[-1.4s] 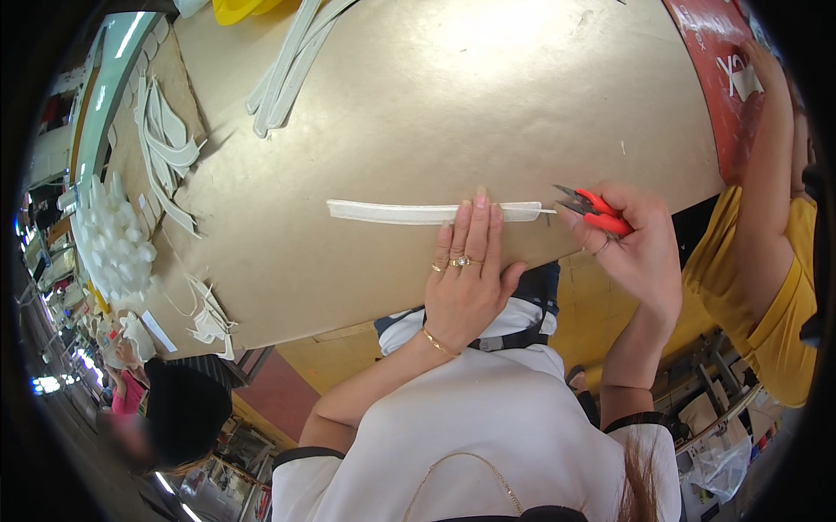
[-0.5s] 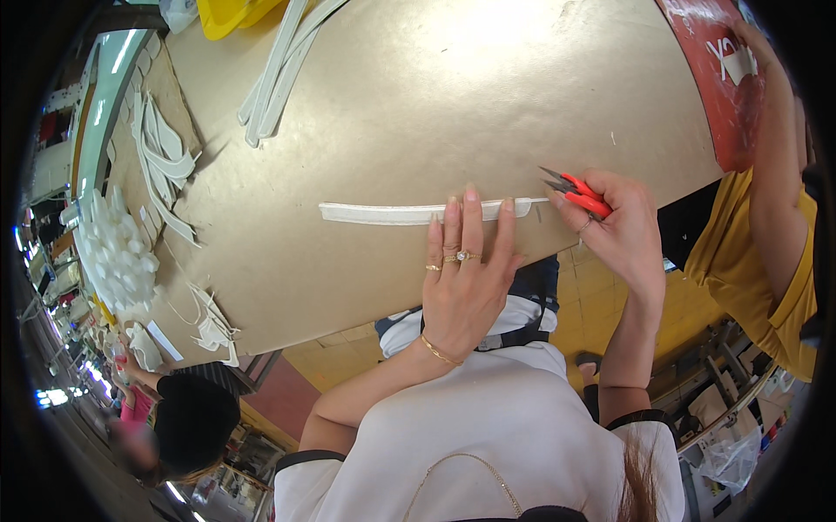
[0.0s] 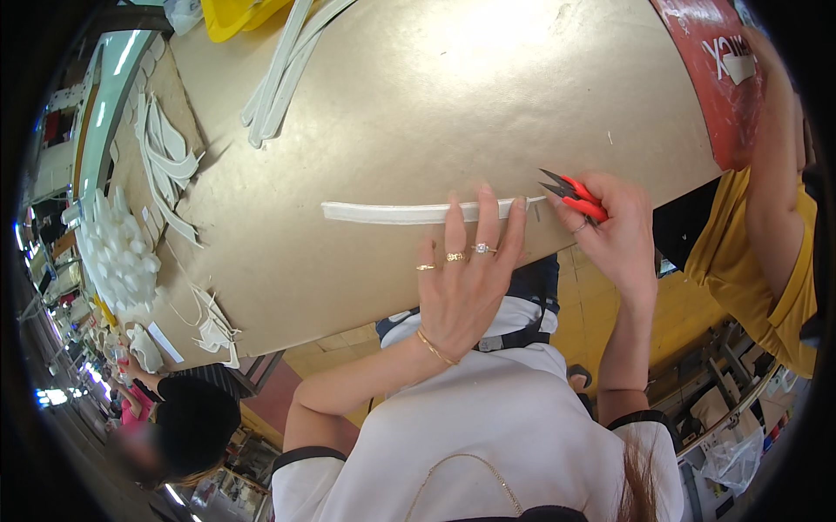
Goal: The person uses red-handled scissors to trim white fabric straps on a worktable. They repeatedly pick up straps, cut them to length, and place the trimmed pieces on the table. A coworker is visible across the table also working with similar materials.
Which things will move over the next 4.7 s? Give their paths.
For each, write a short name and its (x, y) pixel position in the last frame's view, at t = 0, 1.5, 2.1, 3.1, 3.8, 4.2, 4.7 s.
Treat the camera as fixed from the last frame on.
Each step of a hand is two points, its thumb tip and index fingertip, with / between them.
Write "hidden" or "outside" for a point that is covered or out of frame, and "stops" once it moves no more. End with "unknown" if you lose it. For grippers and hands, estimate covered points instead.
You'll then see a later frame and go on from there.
red-handled scissors: (577, 197) (519, 267) (552, 263) (646, 282) (599, 270) (551, 320) (510, 306)
white fabric strap: (426, 214) (431, 237) (429, 232) (471, 241) (408, 208) (432, 199) (530, 458)
thin white tape: (536, 198) hidden (525, 222) (568, 222) (505, 233) (519, 253) (504, 336)
left hand: (506, 246)/(517, 203) (476, 222)/(529, 201) (518, 218)/(523, 197) (468, 177)/(470, 140) (314, 167)/(297, 146) (356, 164)/(338, 129) unknown
right hand: (559, 199)/(581, 200) (527, 246)/(524, 212) (539, 265)/(552, 229) (624, 286)/(626, 278) (580, 281)/(587, 270) (549, 311)/(549, 314) (512, 300)/(502, 305)

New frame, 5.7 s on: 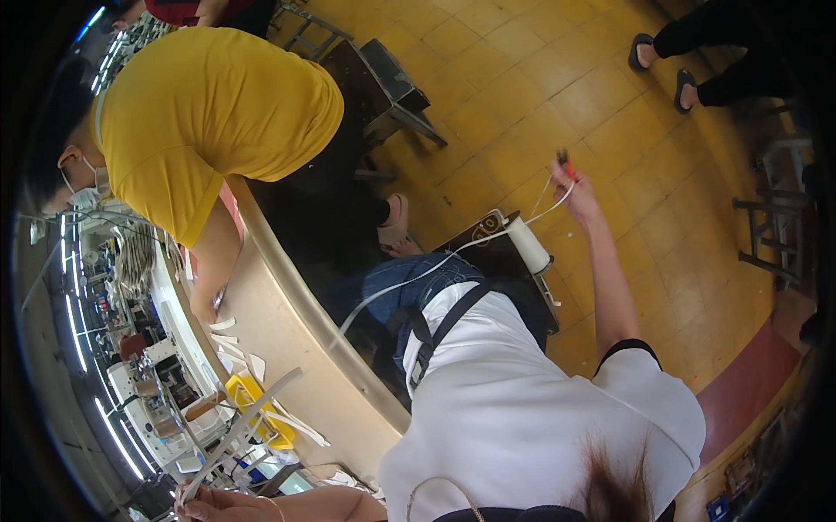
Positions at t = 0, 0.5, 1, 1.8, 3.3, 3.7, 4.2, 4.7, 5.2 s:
red-handled scissors: (567, 166) hidden hidden (669, 46) (533, 217) (583, 217) (598, 170) (608, 124) (615, 80)
white fabric strap: (242, 420) (319, 403) (322, 385) (401, 227) (361, 263) (381, 267) (375, 282) (347, 241) (312, 292)
thin white tape: (438, 265) (505, 229) (485, 142) (467, 101) (430, 194) (436, 190) (474, 184) (428, 175) (436, 195)
left hand: (174, 499)/(176, 495) (250, 435)/(232, 433) (225, 404)/(210, 384) (325, 215)/(315, 204) (306, 260)/(303, 255) (335, 266)/(327, 259) (327, 286)/(313, 274) (285, 240)/(275, 223) (301, 298)/(288, 291)

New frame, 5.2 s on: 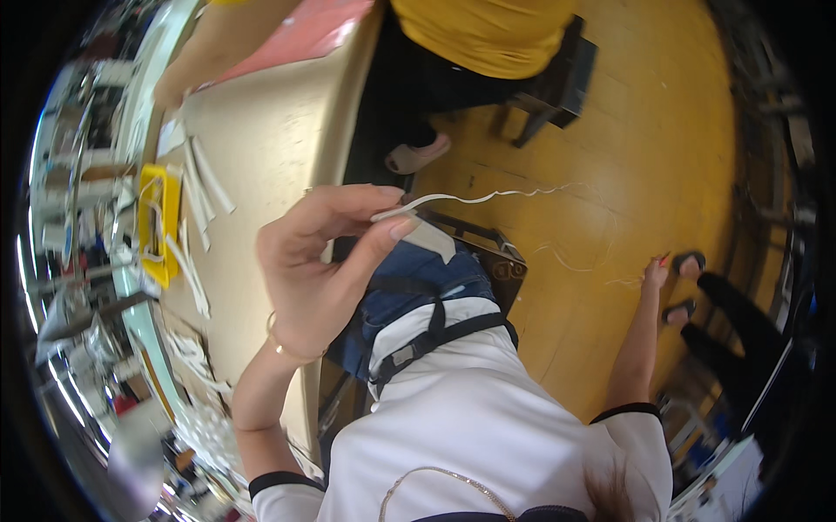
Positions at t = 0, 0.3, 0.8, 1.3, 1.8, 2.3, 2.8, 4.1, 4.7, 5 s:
red-handled scissors: (664, 258) (657, 218) (279, 142) (265, 235) (257, 246) (261, 253) (271, 275) (297, 287) (295, 283) (294, 268)
white fabric strap: (425, 236) (342, 246) (274, 272) (279, 271) (271, 297) (276, 289) (278, 290) (286, 285) (287, 283) (291, 278)
thin white tape: (503, 193) (385, 175) (327, 225) (292, 260) (264, 280) (265, 278) (264, 282) hidden hidden hidden
left hand: (400, 226)/(388, 199) (317, 238)/(308, 227) (238, 270)/(240, 262) (249, 276)/(246, 267) (270, 302)/(261, 301) (286, 304)/(263, 295) (286, 310)/(264, 295) (282, 305)/(265, 296) (279, 309)/(263, 295) (285, 304)/(263, 291)
right hand: (660, 258)/(659, 266) (653, 224)/(660, 225) (270, 183)/(264, 170) (255, 254)/(271, 245) (263, 268)/(277, 267) (262, 267)/(276, 261) (276, 275)/(259, 275) (298, 268)/(269, 284) (295, 270)/(270, 284) (298, 270)/(282, 267)

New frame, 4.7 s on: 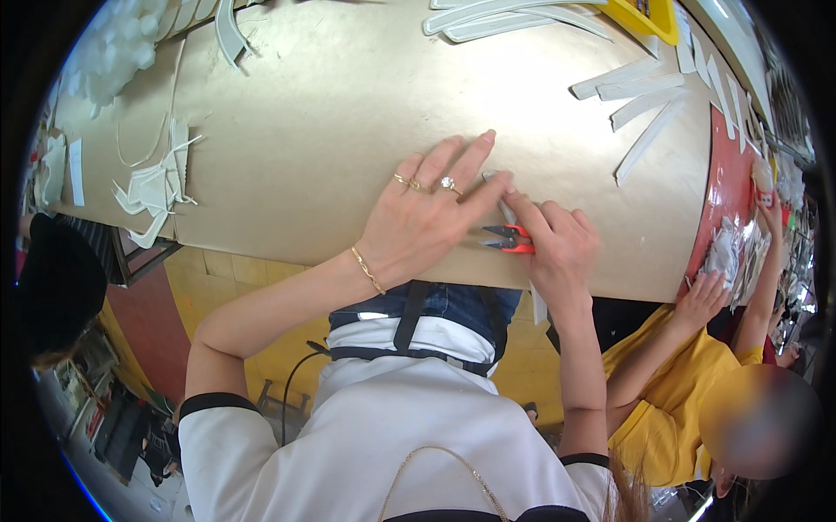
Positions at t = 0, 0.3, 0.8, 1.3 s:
red-handled scissors: (512, 239) (529, 237) (589, 321) (548, 244)
white fabric strap: (522, 243) (526, 245) (514, 247) (497, 227)
left hand: (463, 196)/(487, 171) (464, 194)/(490, 167) (460, 248)/(465, 189) (466, 264)/(488, 232)
right hand: (519, 223)/(504, 187) (525, 240)/(527, 210) (574, 314)/(584, 320) (506, 238)/(522, 213)

